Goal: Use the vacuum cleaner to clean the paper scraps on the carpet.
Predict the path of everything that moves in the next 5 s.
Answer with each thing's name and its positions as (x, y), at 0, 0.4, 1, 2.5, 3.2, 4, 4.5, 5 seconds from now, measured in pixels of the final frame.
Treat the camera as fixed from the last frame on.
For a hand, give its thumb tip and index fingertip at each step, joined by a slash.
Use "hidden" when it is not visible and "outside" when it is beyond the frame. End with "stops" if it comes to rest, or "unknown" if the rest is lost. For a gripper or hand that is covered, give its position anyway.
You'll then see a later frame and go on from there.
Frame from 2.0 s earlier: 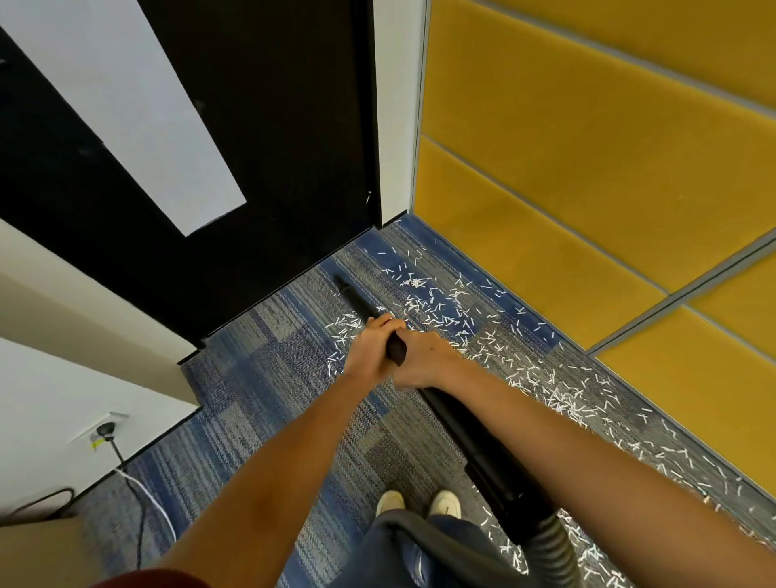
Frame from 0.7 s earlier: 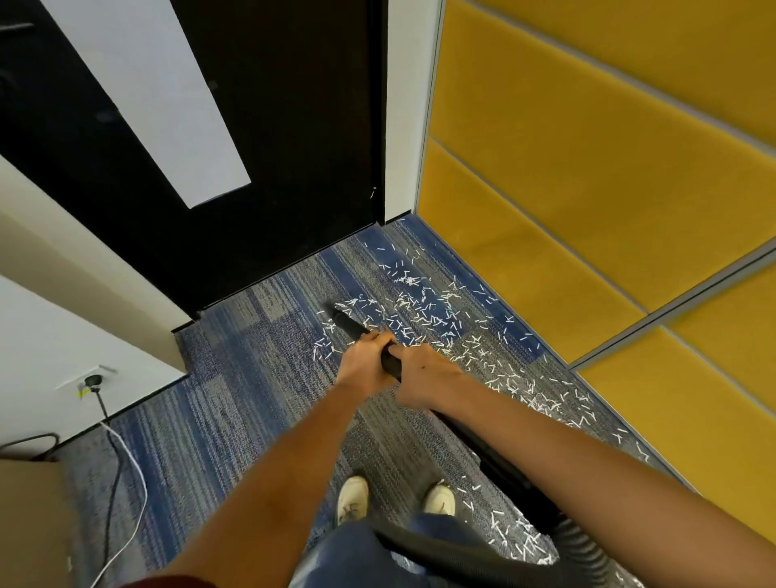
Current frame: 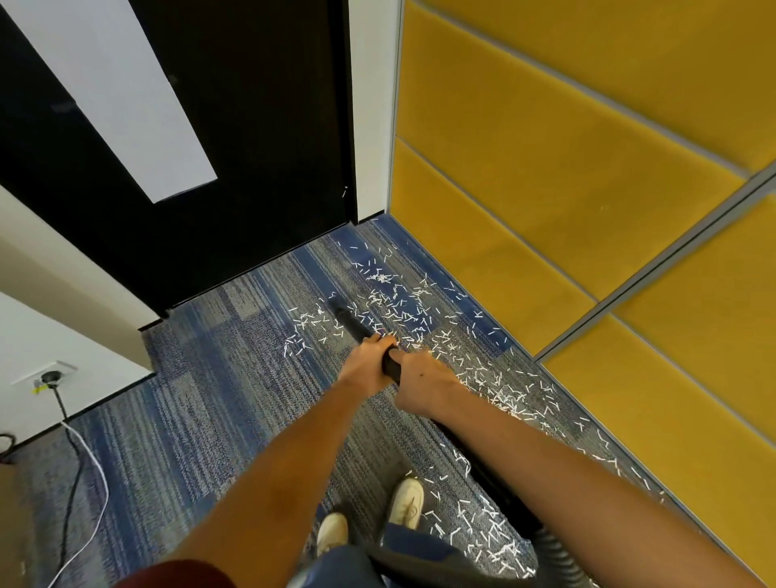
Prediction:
black vacuum wand with hose: (390, 365) (325, 379) (364, 357) (355, 409) (328, 447) (384, 466) (356, 468) (378, 456)
left hand: (386, 367)/(393, 349) (326, 376)/(334, 353) (363, 361)/(374, 338) (355, 409)/(366, 386) (332, 440)/(337, 419) (382, 454)/(386, 431) (354, 458)/(360, 429) (372, 447)/(380, 420)
right hand: (402, 391)/(390, 363) (334, 404)/(325, 376) (367, 387)/(361, 359) (359, 444)/(350, 405) (341, 495)/(325, 446) (399, 518)/(379, 462) (374, 516)/(356, 468) (396, 501)/(375, 456)

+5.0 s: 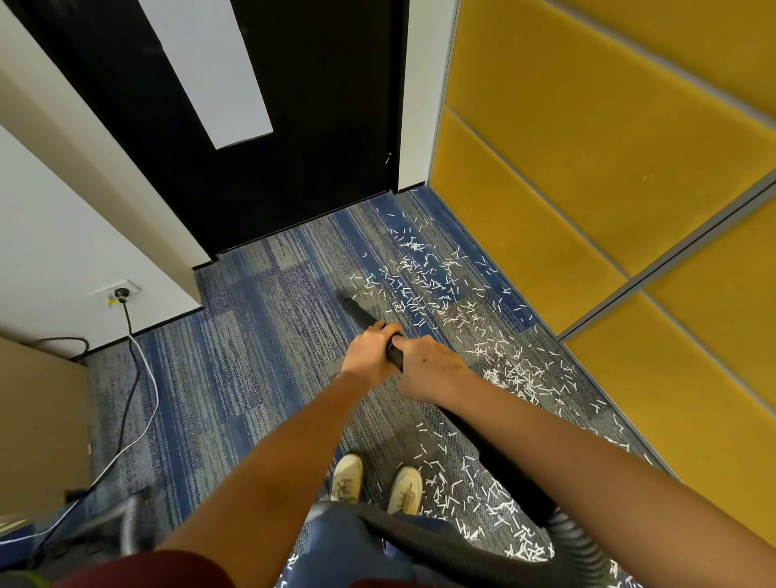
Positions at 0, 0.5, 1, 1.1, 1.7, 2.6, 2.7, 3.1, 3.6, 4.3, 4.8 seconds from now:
black vacuum wand with hose: (394, 353) (415, 351) (399, 335) (388, 324) (411, 321) (439, 341) (439, 334) (405, 279) (397, 252) (425, 264) (400, 204)
left hand: (389, 351)/(399, 332) (413, 346)/(422, 337) (395, 331)/(406, 317) (387, 324)/(400, 313) (409, 326)/(421, 319) (436, 338)/(448, 329) (435, 333)/(447, 323) (405, 285)/(417, 272) (398, 263)/(410, 251) (425, 268)/(436, 261) (400, 212)/(414, 199)
right hand: (406, 378)/(392, 346) (427, 378)/(415, 341) (407, 358)/(401, 327) (400, 347)/(394, 319) (418, 343)/(413, 317) (449, 366)/(444, 336) (451, 359)/(443, 327) (415, 297)/(409, 272) (404, 265)/(404, 248) (432, 278)/(430, 258) (404, 207)/(406, 190)

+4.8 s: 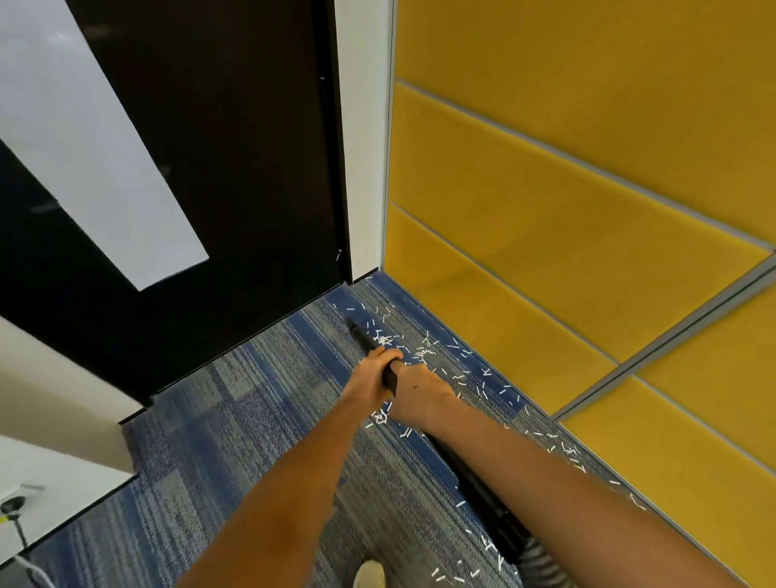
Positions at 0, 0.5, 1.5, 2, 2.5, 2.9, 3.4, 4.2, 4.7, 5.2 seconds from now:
black vacuum wand with hose: (389, 377) (423, 360) (485, 349) (444, 333) (382, 307) (382, 308) (444, 315) (434, 301) (446, 293) (470, 310)
left hand: (388, 377)/(400, 355) (424, 367)/(427, 349) (478, 350)/(480, 331) (434, 339)/(440, 319) (382, 312)/(389, 299) (382, 314)/(389, 304) (445, 320)/(452, 310) (435, 303)/(442, 295) (444, 299)/(454, 290) (469, 317)/(477, 302)
right hand: (403, 401)/(397, 368) (438, 380)/(428, 354) (512, 365)/(493, 344) (456, 348)/(443, 322) (392, 316)/(383, 296) (391, 318)/(386, 303) (452, 327)/(448, 310) (443, 309)/(438, 294) (453, 302)/(451, 287) (480, 320)/(476, 303)

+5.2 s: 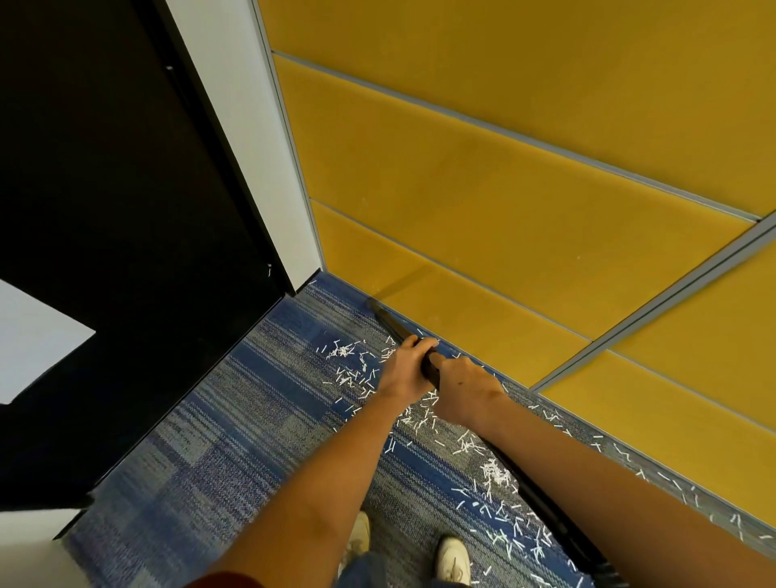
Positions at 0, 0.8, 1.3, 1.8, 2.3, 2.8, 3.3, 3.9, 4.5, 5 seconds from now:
black vacuum wand with hose: (430, 369) (349, 316) (334, 307) (309, 326) (307, 348) (355, 382) (418, 483) (463, 512) (445, 549) (481, 508)
left hand: (431, 369)/(436, 344) (344, 314)/(356, 291) (329, 302)/(340, 288) (317, 329)/(322, 316) (315, 348)/(320, 319) (358, 382)/(361, 367) (414, 477)/(413, 451) (452, 502)/(454, 473) (437, 532)/(437, 502) (464, 497)/(464, 469)
right hand: (445, 398)/(436, 367) (355, 335)/(348, 301) unknown

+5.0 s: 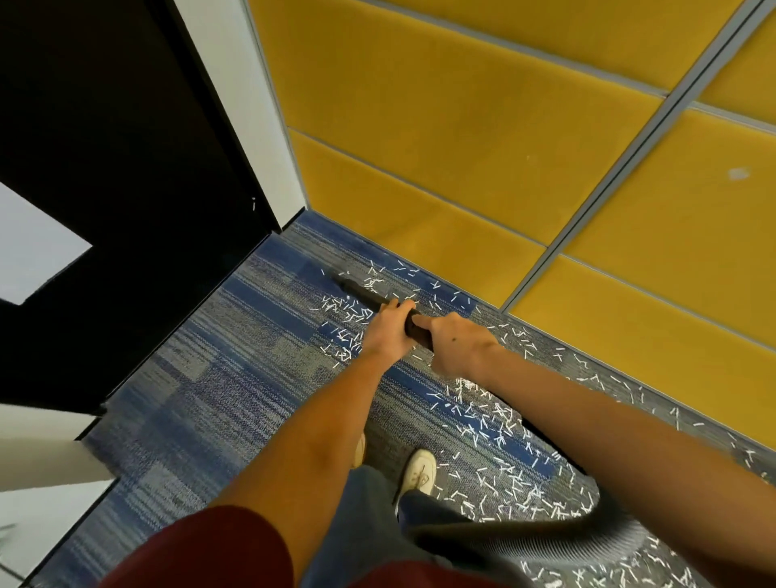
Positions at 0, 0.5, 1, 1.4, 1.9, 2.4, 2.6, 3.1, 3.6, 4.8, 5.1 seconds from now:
black vacuum wand with hose: (417, 330) (353, 297) (344, 312) (376, 333) (388, 353) (482, 368) (518, 376) (472, 390) (423, 404) (442, 429) (453, 439)
left hand: (409, 332)/(410, 313) (354, 302)/(359, 287) (347, 323)/(353, 296) (368, 340)/(378, 316) (381, 360)/(391, 341) (472, 377)/(484, 353) (502, 382)/(515, 359) (462, 388)/(466, 374) (415, 401)/(416, 380) (442, 430)/(440, 392) (452, 439)/(450, 406)
right hand: (436, 353)/(417, 326) (363, 314)/(353, 293) (352, 334)/(347, 308) (387, 355)/(379, 329) (397, 384)/(393, 351) (509, 409)/(495, 359) (546, 416)/(528, 376) (508, 425)/(479, 384) (459, 438)/(427, 396) (477, 469)/(443, 413) (484, 486)/(456, 425)

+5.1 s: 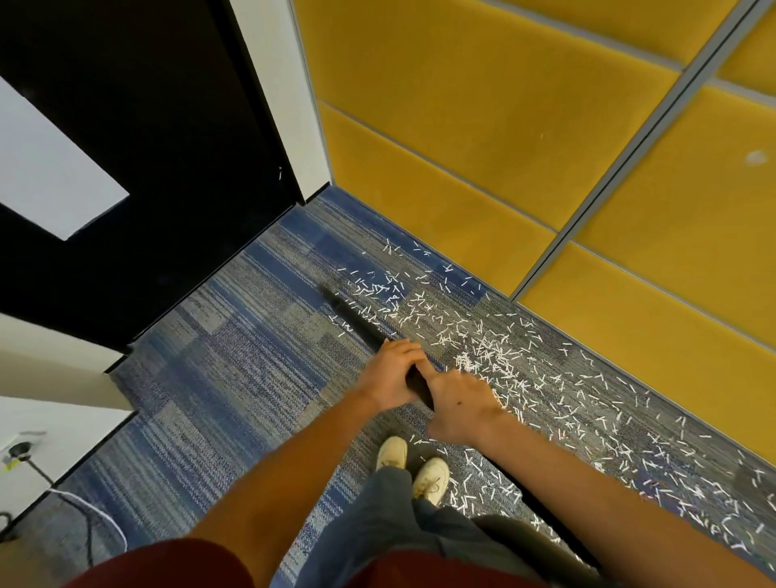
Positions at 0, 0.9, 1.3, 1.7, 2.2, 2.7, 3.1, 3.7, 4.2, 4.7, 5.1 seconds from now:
black vacuum wand with hose: (418, 382) (493, 379) (540, 392) (525, 412) (550, 407) (595, 404) (564, 396) (510, 395) (542, 421) (553, 413) (544, 371)
left hand: (421, 385)/(424, 357) (489, 385)/(496, 375) (530, 397)/(536, 389) (510, 409)/(520, 406) (536, 408)/(537, 399) (574, 406)/(574, 392) (545, 398)/(557, 390) (496, 398)/(505, 387) (529, 419)/(534, 409) (541, 410)/(548, 389) (527, 374)/(528, 353)
right hand: (435, 419)/(420, 365) (519, 413)/(495, 358) (570, 433)/(539, 375) (559, 446)/(522, 393) (591, 445)/(547, 392) (634, 443)/(581, 382) (598, 432)/(561, 382) (546, 434)/(514, 384) (580, 464)/(548, 408) (593, 451)/(562, 394) (587, 411)/(554, 361)

